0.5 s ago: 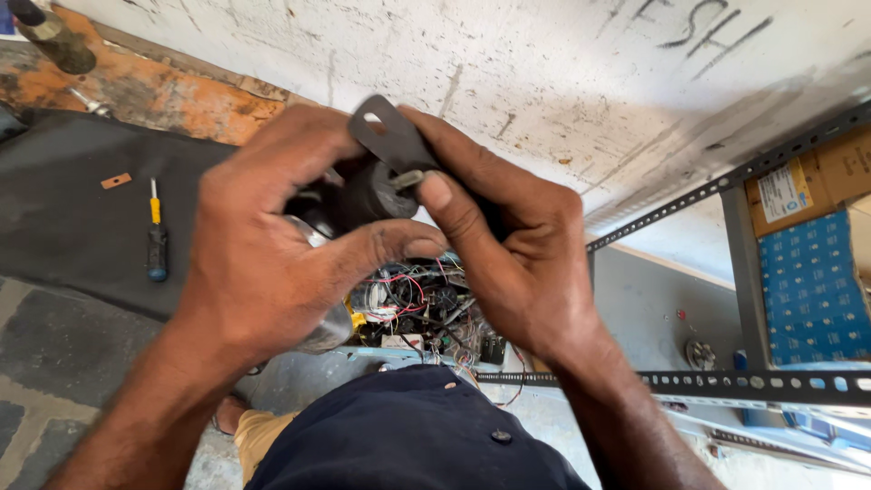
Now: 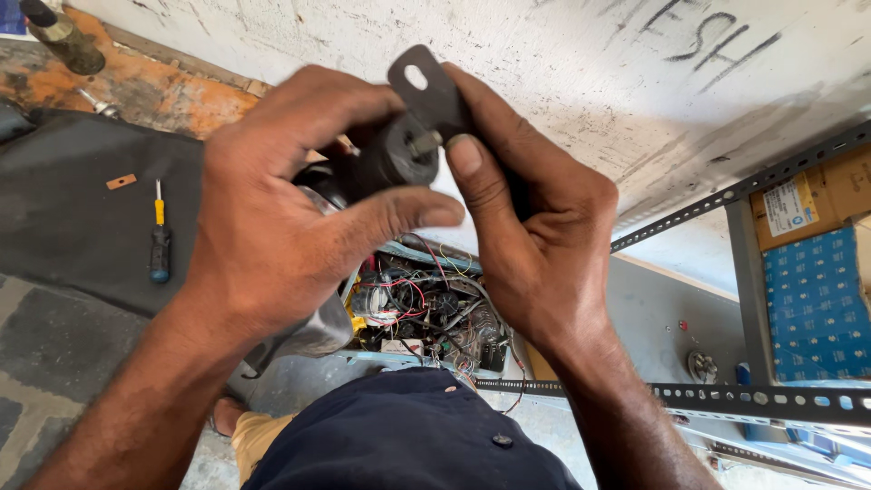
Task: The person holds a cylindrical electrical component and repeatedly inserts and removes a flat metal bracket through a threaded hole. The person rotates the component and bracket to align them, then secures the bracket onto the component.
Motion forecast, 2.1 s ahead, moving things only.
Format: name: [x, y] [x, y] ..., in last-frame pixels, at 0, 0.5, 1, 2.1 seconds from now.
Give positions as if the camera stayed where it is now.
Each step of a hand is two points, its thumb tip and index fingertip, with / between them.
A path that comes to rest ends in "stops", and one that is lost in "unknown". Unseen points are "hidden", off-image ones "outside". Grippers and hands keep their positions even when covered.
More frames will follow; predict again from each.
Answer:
black cylindrical component with threaded stud: [395, 154] [356, 102] [336, 104] [332, 138]
flat black metal bracket: [441, 106] [431, 117] [435, 125] [418, 156]
left hand: [448, 225]/[412, 119] [430, 167]/[376, 64] [416, 168]/[359, 50] [401, 206]/[353, 98]
right hand: [461, 161]/[461, 89] [458, 159]/[458, 104] [440, 149]/[445, 95] [426, 181]/[425, 136]

